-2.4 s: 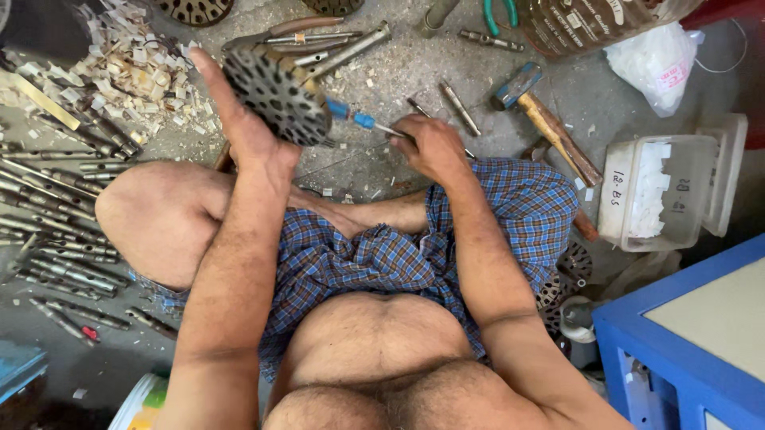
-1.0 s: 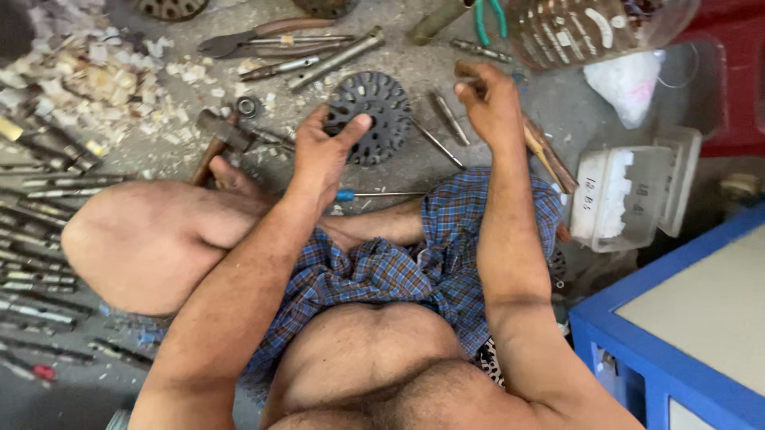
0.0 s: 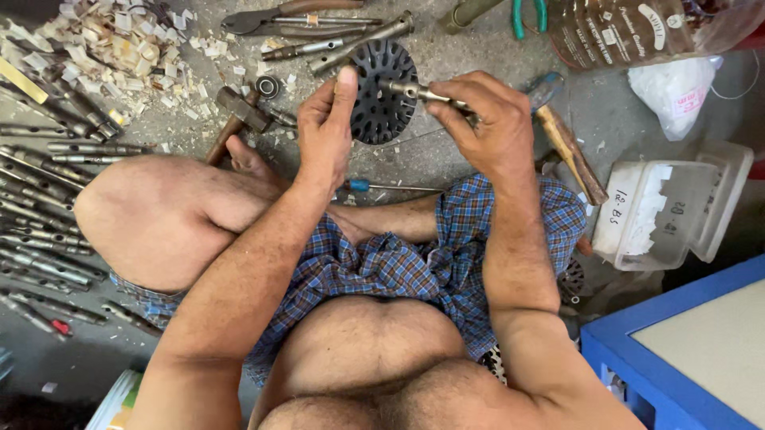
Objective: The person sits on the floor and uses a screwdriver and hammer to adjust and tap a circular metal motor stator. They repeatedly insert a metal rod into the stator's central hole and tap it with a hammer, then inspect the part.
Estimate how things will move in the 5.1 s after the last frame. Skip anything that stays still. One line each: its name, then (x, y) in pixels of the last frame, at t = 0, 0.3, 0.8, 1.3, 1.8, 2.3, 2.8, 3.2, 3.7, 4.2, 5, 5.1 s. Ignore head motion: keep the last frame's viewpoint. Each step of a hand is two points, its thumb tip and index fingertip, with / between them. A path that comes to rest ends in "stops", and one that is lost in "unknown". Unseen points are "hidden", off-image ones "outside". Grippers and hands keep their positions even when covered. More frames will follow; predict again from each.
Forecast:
round slotted metal stator: (378, 92) (379, 92) (376, 91) (368, 90) (378, 104) (313, 129) (316, 133) (322, 134) (324, 129) (368, 112) (406, 94) (417, 71)
steel shaft with holes: (428, 94) (416, 104) (412, 111) (497, 65) (511, 62) (380, 118) (380, 143) (380, 151) (416, 121) (495, 93) (527, 58) (527, 58)
blue-headed hammer with wooden handle: (562, 137) (562, 137) (562, 137) (562, 137) (562, 137) (562, 137) (562, 137) (562, 137) (562, 137) (562, 137) (577, 132) (590, 128)
left hand: (344, 79)/(361, 100) (348, 81)/(361, 104) (352, 81)/(368, 96) (327, 76)/(354, 86) (332, 74)/(349, 83) (329, 105)/(345, 119) (337, 109)/(353, 123) (345, 112)/(358, 115) (327, 94)/(347, 108) (318, 74)/(343, 87) (389, 82)/(386, 77) (396, 66)/(394, 61)
right hand: (430, 107)/(437, 87) (409, 114)/(412, 93) (397, 115)/(398, 95) (500, 64)/(521, 39) (511, 58)/(534, 28) (403, 110)/(420, 92) (379, 145)/(395, 132) (362, 149)/(378, 132) (417, 111)/(433, 75) (503, 71)/(505, 56) (533, 144)/(544, 109) (532, 135)/(539, 101)

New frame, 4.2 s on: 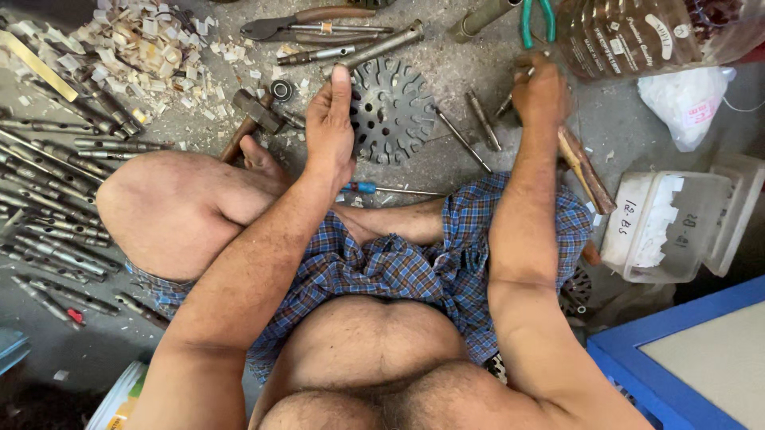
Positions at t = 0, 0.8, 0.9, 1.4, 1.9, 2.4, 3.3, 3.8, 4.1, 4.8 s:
round slotted metal stator: (385, 110) (413, 96) (424, 74) (443, 76) (450, 79) (453, 80) (453, 78) (455, 76) (459, 72) (463, 71)
steel shaft with holes: (512, 96) (544, 62) stops
blue-headed hammer with wooden handle: (571, 149) (576, 137) (584, 133) (556, 92) (554, 61) (527, 74) (526, 89) (525, 79) (539, 82) (569, 84)
left hand: (338, 71)/(362, 85) (406, 83)/(404, 78) (414, 67)/(412, 63) (442, 121)/(418, 31) (445, 124)/(437, 29) (448, 119)/(444, 27) (452, 118)/(445, 28) (452, 116)/(445, 24) (449, 114)/(444, 23) (471, 83)/(446, 67)
right hand: (519, 77)/(523, 62) (547, 151)/(560, 117) (547, 141)/(555, 108) (509, 108)/(524, 88) (502, 90)/(535, 57) (480, 92)/(493, 72) (485, 97)/(495, 82) (484, 82)/(496, 63) (501, 88)/(517, 61) (536, 83)/(558, 62)

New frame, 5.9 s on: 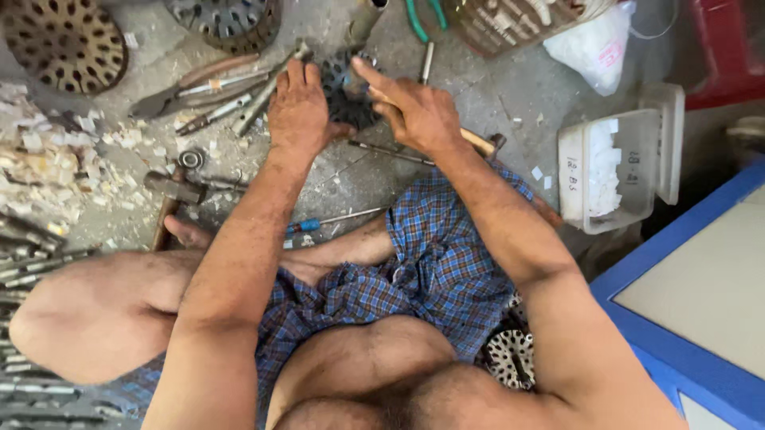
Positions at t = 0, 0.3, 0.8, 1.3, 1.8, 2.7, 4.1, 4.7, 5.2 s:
round slotted metal stator: (347, 91) (354, 93) (355, 82) (355, 82) (355, 82) (355, 82) (356, 94) (366, 123) (356, 113)
steel shaft with holes: (426, 68) (426, 68) (426, 68) (378, 113) (374, 116) (306, 207) (370, 101) (364, 107) (362, 114)
blue-headed hammer with wooden handle: (412, 112) (489, 113) (499, 117) stops
left hand: (351, 141)/(314, 82) (349, 135)/(315, 72) (317, 204)/(282, 181) outside (14, 253)/outside (295, 192)/(289, 185) (344, 122)/(304, 84) (352, 129)/(352, 133) (345, 123)/(344, 117)
right hand: (377, 112)/(365, 68) (455, 109)/(456, 66) (457, 72)/(458, 53) (415, 90)/(421, 57) (415, 84)/(420, 75) (364, 149)/(355, 144) (380, 104)/(381, 97) (380, 102)/(379, 97) (379, 111)/(375, 101)

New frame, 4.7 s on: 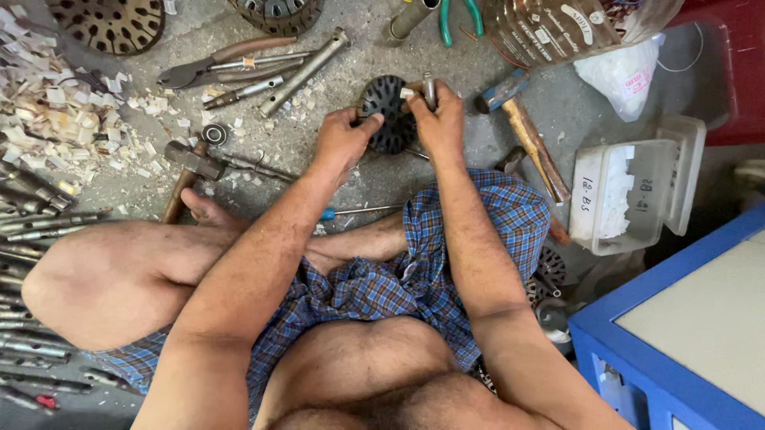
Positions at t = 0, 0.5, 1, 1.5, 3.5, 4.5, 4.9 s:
steel shaft with holes: (429, 92) (423, 96) (413, 102) (414, 99) hidden outside (413, 90)
small white insulation piece: (406, 92) (397, 100) (387, 109) hidden hidden hidden (379, 88)
left hand: (380, 117)/(378, 121) (374, 110)/(373, 104) (369, 112)/(370, 106) (369, 111)/(369, 104) (378, 118)/(357, 110) (372, 112)/(353, 103) (370, 95)/(378, 98)
right hand: (411, 96)/(411, 91) (408, 105)/(405, 93) (392, 111)/(391, 97) (394, 106)/(395, 93) unknown

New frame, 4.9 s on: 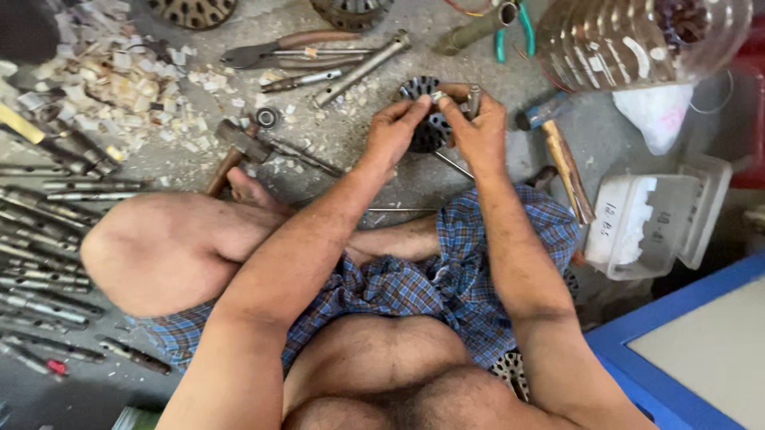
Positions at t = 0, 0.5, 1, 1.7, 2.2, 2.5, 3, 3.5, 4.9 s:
steel shaft with holes: (473, 102) (469, 105) (466, 107) (457, 109) (456, 110) (463, 109) (473, 109) (454, 121) (458, 123)
small white insulation piece: (436, 96) (431, 104) (435, 106) (434, 120) (434, 118) (438, 113) hidden hidden hidden
left hand: (425, 101)/(430, 105) (432, 110)/(430, 104) (429, 106)/(429, 111) (424, 106)/(419, 111) (422, 124)/(407, 101) (425, 124)/(409, 101) stops
right hand: (442, 98)/(441, 91) (440, 109)/(436, 98) (436, 116)/(437, 93) (439, 120)/(441, 108) (440, 118)/(440, 104) (441, 115)/(444, 105) (440, 113)/(445, 111) (439, 120)/(447, 115) (440, 121)/(445, 114)

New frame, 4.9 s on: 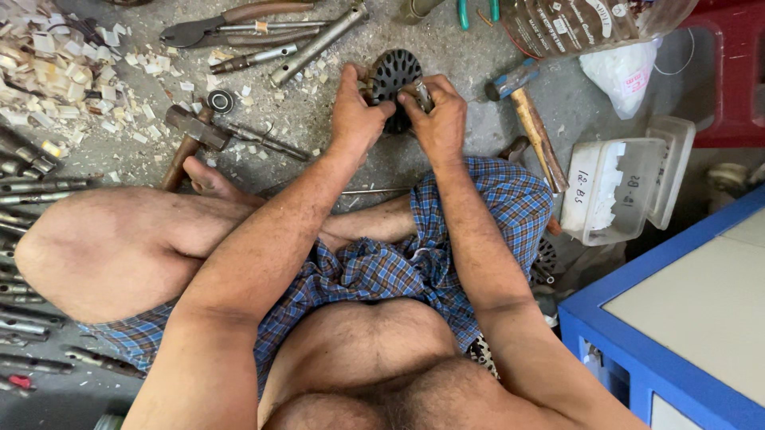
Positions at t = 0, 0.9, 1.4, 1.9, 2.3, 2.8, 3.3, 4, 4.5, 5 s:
round slotted metal stator: (394, 90) (395, 90) (393, 93) (386, 97) (379, 126) (367, 77) (364, 74) (365, 73) (370, 80) (385, 91)
steel shaft with holes: (423, 97) (435, 89) (421, 94) (404, 97) (264, 81) (134, 57) (62, 76) (47, 100) (6, 123) (427, 67)
left hand: (392, 106)/(371, 74) (391, 108)/(370, 77) (393, 104)/(369, 77) (391, 103)/(356, 86) (379, 98)/(356, 80) (376, 96)/(351, 77) (371, 93)/(343, 75) (361, 93)/(329, 73) (322, 92)/(286, 72) (386, 95)/(356, 76)
right hand: (403, 96)/(408, 88) (409, 96)/(417, 82) (403, 99)/(411, 91) (390, 108)/(392, 92) (255, 98)/(242, 73) (132, 79)/(130, 61) (67, 95)/(50, 74) (52, 121)/(41, 101) (2, 149)/outside (390, 72)/(392, 62)

